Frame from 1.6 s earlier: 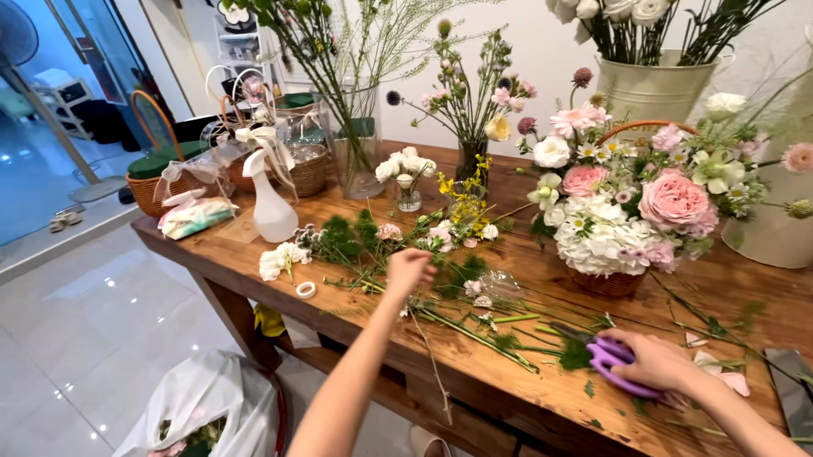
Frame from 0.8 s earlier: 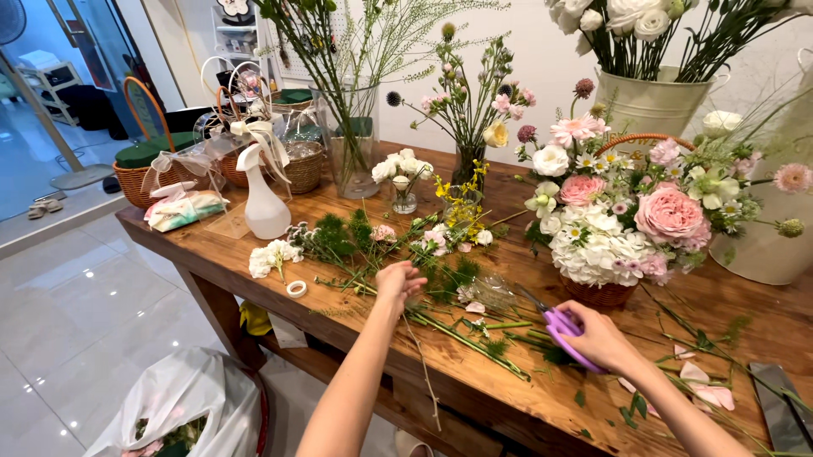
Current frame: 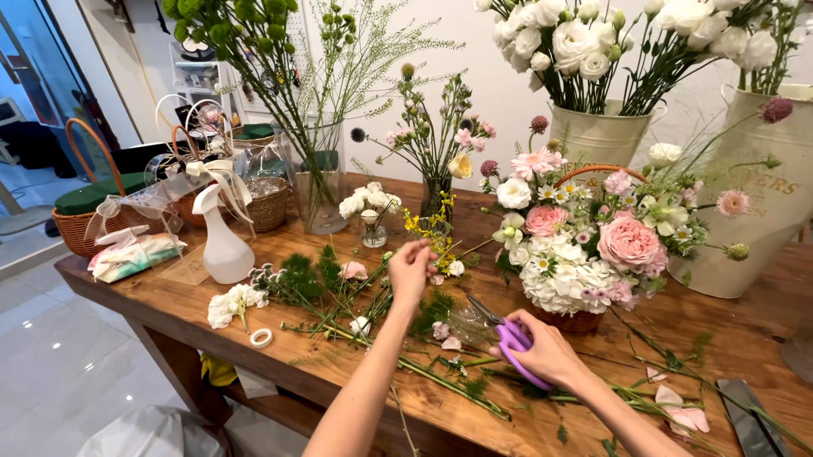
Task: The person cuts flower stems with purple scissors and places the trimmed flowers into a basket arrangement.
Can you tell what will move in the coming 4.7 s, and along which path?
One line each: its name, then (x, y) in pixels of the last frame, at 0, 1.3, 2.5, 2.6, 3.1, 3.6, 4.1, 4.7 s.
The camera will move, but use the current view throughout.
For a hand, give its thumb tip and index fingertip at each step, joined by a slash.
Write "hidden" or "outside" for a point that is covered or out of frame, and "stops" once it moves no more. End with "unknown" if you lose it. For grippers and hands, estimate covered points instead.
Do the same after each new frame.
purple scissors: (511, 340) (562, 380) (578, 387) stops
short green bud stem: (428, 263) (538, 294) (754, 271) (776, 273) (763, 290) (729, 300) (642, 289) (638, 280)
left hand: (426, 249)/(431, 242) (551, 278)/(549, 282) (651, 183)/(658, 182) (609, 163)/(618, 159) (612, 166)/(604, 187) (621, 143)/(615, 191) (532, 128)/(553, 160) (532, 130)/(549, 157)
right hand: (488, 353)/(505, 335) (555, 387)/(553, 356) (754, 268)/(744, 263) (785, 270)/(780, 264) (770, 290)/(765, 286) (740, 294)/(734, 291) (639, 286)/(640, 279) (620, 282)/(619, 275)

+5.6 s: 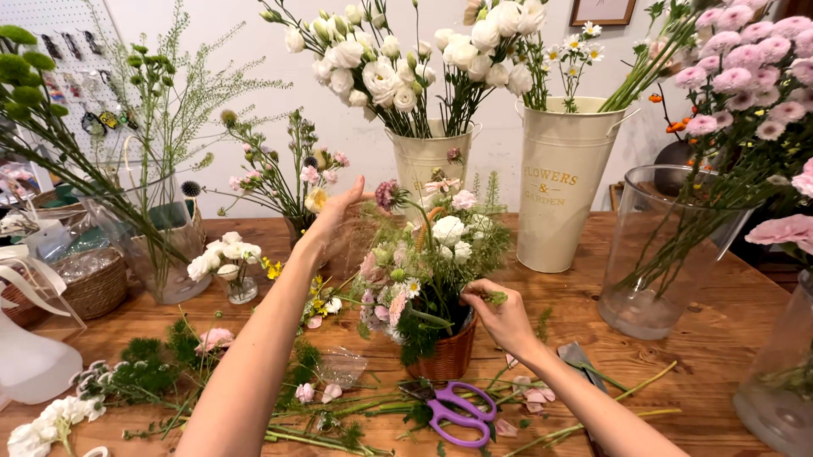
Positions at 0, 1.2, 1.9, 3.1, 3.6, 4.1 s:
short green bud stem: (493, 298) (451, 290) (451, 305) (458, 304) (459, 309) (466, 310)
left hand: (365, 177)/(382, 196) (361, 160)/(383, 182) (390, 164)/(387, 178) (384, 167)/(380, 179) (379, 172)/(385, 188) (389, 116)/(390, 103)
right hand: (462, 297)/(459, 293) (451, 306)/(454, 307) (454, 308)/(458, 309) (454, 311)/(457, 310) (456, 312)/(455, 309) (467, 258)/(465, 246)

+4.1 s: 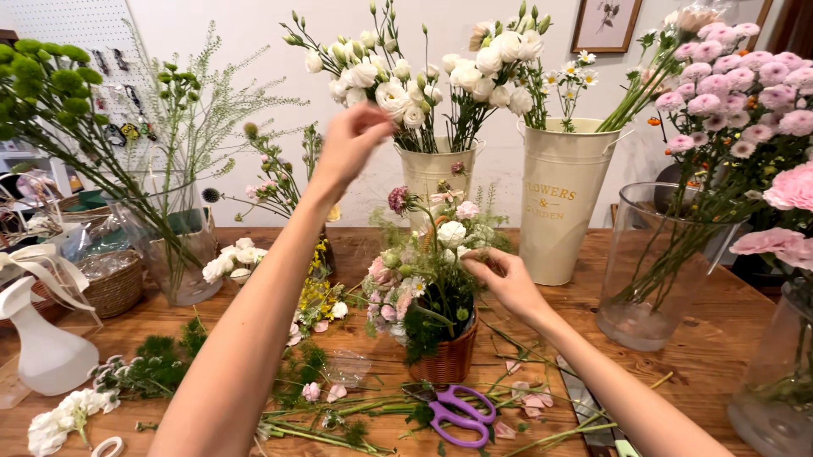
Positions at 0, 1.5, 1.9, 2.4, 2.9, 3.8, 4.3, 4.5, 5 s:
wicker basket flower arrangement: (434, 292) (434, 292) (433, 291) (457, 275) (444, 270) (430, 280) stops
left hand: (399, 132)/(400, 121) (312, 167)/(316, 166) (278, 267)/(281, 264) (288, 312)/(291, 312) (279, 318)/(286, 313) (276, 319)/(283, 321) (309, 309)/(316, 311) (301, 300)/(306, 306) (241, 315)/(251, 316)
right hand: (468, 264)/(466, 254) (509, 298)/(508, 289) (459, 338)/(483, 319) (512, 310)/(509, 305) (482, 297)/(483, 283) (478, 349)/(466, 343) (508, 372)/(498, 369) (507, 370)/(497, 366) (466, 379)/(460, 373)

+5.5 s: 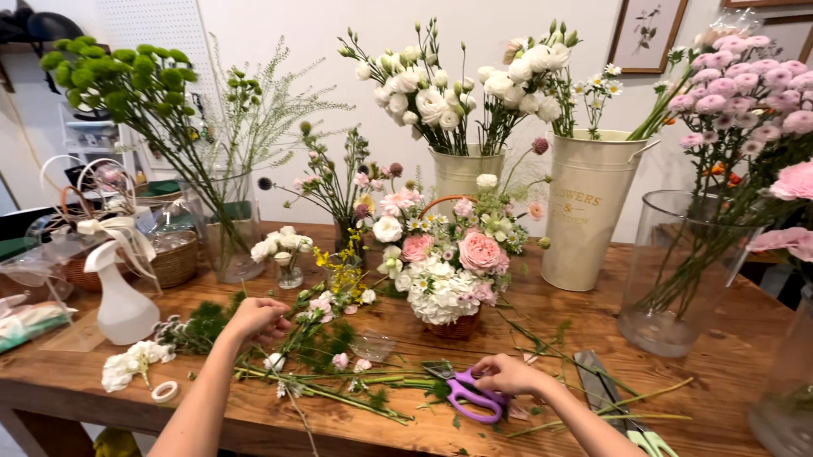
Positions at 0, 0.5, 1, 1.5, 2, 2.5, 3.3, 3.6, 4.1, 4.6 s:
pink spray carnation stem: (375, 182) (375, 182) (375, 182) (375, 182) (375, 182) (375, 182) (375, 182) (375, 182) (375, 182) (390, 189)
left hand: (286, 308)/(290, 311) (399, 330)/(410, 326) (448, 341)/(447, 324) (428, 347)/(419, 338) (288, 290)/(275, 259) (214, 327)/(190, 292) (343, 232)/(345, 228) (325, 217)/(331, 214) (362, 189)/(372, 193) (378, 188)/(382, 193)
right hand: (476, 385)/(472, 375) (509, 381)/(503, 374) (514, 374)/(508, 368) (501, 370)/(496, 365) (433, 361)/(432, 352) (380, 373)/(377, 368) (382, 165)/(376, 160) (392, 154)/(388, 154) (412, 166)/(411, 171) (445, 152)/(444, 160)

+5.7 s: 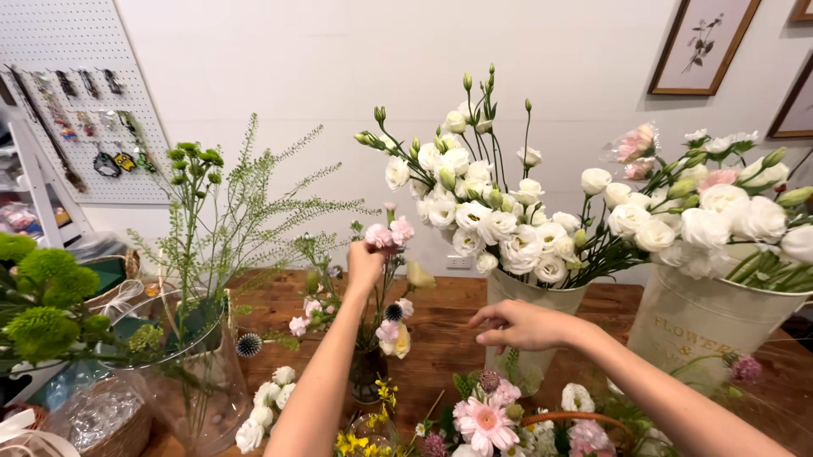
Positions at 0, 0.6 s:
pink spray carnation stem: (387, 245) (375, 233)
left hand: (392, 251)/(392, 256) (397, 231)/(391, 238)
right hand: (483, 341)/(472, 335) (406, 312)/(396, 278)

